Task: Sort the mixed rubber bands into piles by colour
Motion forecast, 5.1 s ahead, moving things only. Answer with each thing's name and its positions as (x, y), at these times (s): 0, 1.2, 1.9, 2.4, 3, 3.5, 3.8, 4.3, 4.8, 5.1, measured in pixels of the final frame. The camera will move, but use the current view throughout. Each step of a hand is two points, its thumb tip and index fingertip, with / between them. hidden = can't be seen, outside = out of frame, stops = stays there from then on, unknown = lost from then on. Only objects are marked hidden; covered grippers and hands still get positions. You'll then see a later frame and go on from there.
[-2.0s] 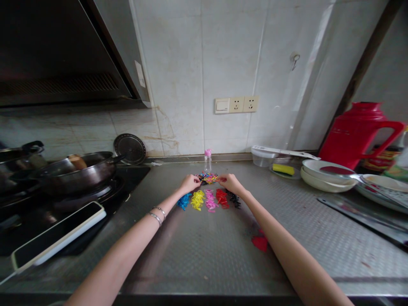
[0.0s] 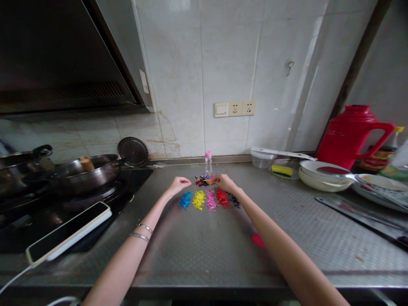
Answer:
yellow rubber band: hidden hidden (213, 179) (213, 179) (201, 190) hidden hidden hidden hidden hidden
red rubber band: hidden hidden hidden hidden hidden hidden hidden (197, 181) (219, 189) hidden
left hand: (192, 184)/(192, 184) (184, 186)/(185, 186) (183, 186)/(185, 184) (183, 187)/(185, 185) (182, 187)/(185, 185) (187, 186)/(188, 187) (192, 185)/(192, 186) (196, 182)/(197, 183) (217, 190)/(219, 190) (213, 185)/(214, 186)
right hand: (217, 183)/(213, 182) (215, 181)/(215, 182) (216, 180)/(214, 181) (215, 180)/(214, 182) (203, 191)/(199, 191) (224, 185)/(220, 184) (226, 185)/(221, 183) stops

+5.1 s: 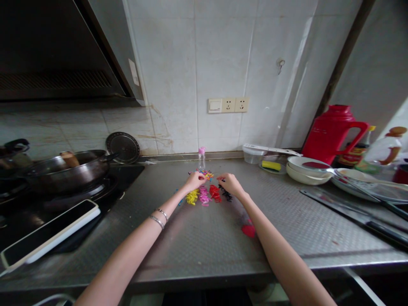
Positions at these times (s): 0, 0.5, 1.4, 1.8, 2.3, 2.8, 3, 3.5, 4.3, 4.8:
blue rubber band: hidden hidden (201, 173) (182, 184) hidden hidden hidden hidden hidden hidden
black rubber band: hidden hidden hidden hidden hidden hidden hidden (190, 177) (217, 179) hidden
right hand: (220, 181)/(216, 180) (214, 180)/(212, 179) (203, 176)/(200, 175) (185, 186)/(179, 187) (219, 176)/(215, 175) (226, 178)/(223, 177) (227, 178)/(224, 178) stops

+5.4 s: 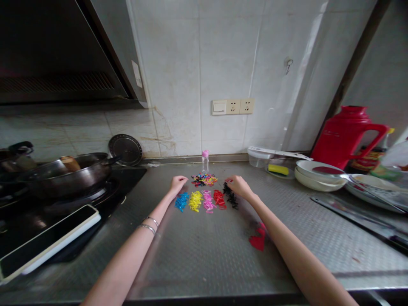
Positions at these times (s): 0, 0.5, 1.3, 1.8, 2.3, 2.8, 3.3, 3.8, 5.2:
red rubber band: hidden hidden (212, 181) (216, 180) (220, 186) hidden hidden hidden hidden
left hand: (187, 179)/(189, 180) (187, 179)/(188, 180) (187, 180)/(188, 180) (187, 180)/(188, 180) (187, 180)/(188, 180) (190, 183)/(192, 183) (194, 185)/(197, 184) (194, 183)/(195, 183) (184, 181)/(184, 183)
right hand: (230, 184)/(225, 181) (216, 184)/(213, 184) (214, 182)/(211, 183) (219, 185)/(214, 184) (224, 189)/(218, 186) (229, 187)/(224, 185) stops

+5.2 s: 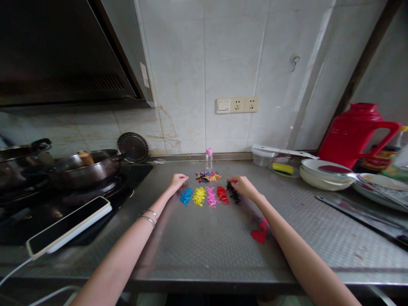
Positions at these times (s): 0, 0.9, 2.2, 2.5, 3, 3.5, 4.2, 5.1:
yellow rubber band: hidden (221, 174) (202, 182) (202, 184) hidden hidden hidden hidden
pink rubber band: hidden hidden hidden hidden hidden hidden (197, 176) (212, 181)
left hand: (189, 177)/(189, 179) (188, 179)/(188, 180) (188, 179)/(188, 180) (188, 179)/(188, 180) (190, 181)/(190, 182) (195, 179)/(196, 178) (196, 179)/(198, 179) (212, 182)/(214, 182)
right hand: (233, 184)/(229, 182) (225, 175)/(223, 174) (206, 183)/(204, 184) (205, 186)/(201, 184) (231, 182)/(228, 182) (236, 182)/(232, 180) stops

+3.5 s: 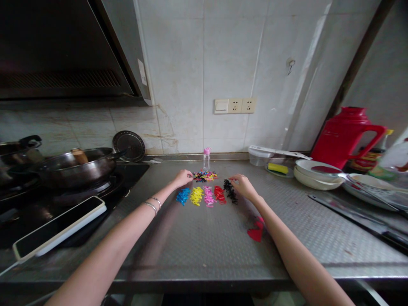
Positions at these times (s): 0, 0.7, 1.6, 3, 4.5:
pink rubber band: hidden (195, 176) (210, 180) hidden hidden
left hand: (192, 179)/(193, 177) (194, 178)/(195, 179) (210, 181)/(211, 182) (186, 176)/(187, 180) (188, 178)/(189, 179)
right hand: (233, 182)/(229, 180) (234, 183)/(230, 181) (233, 182)/(229, 180) (219, 183)/(217, 183) (232, 181)/(231, 182)

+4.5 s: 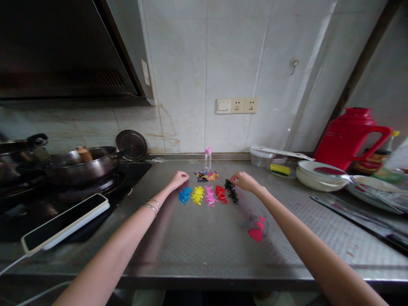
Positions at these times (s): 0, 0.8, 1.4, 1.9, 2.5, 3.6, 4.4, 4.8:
black rubber band: hidden (198, 178) (198, 175) (231, 185) hidden hidden hidden hidden
left hand: (189, 177)/(190, 179) (197, 180)/(199, 182) (199, 176)/(200, 177) (229, 186)/(231, 186) (187, 176)/(187, 176) (182, 175)/(183, 180) stops
right hand: (233, 181)/(232, 182) (241, 184)/(237, 184) (244, 183)/(241, 184) (246, 183)/(242, 183) (239, 182)/(236, 181) (213, 179)/(213, 179) (211, 180)/(212, 181) (213, 177)/(212, 177)

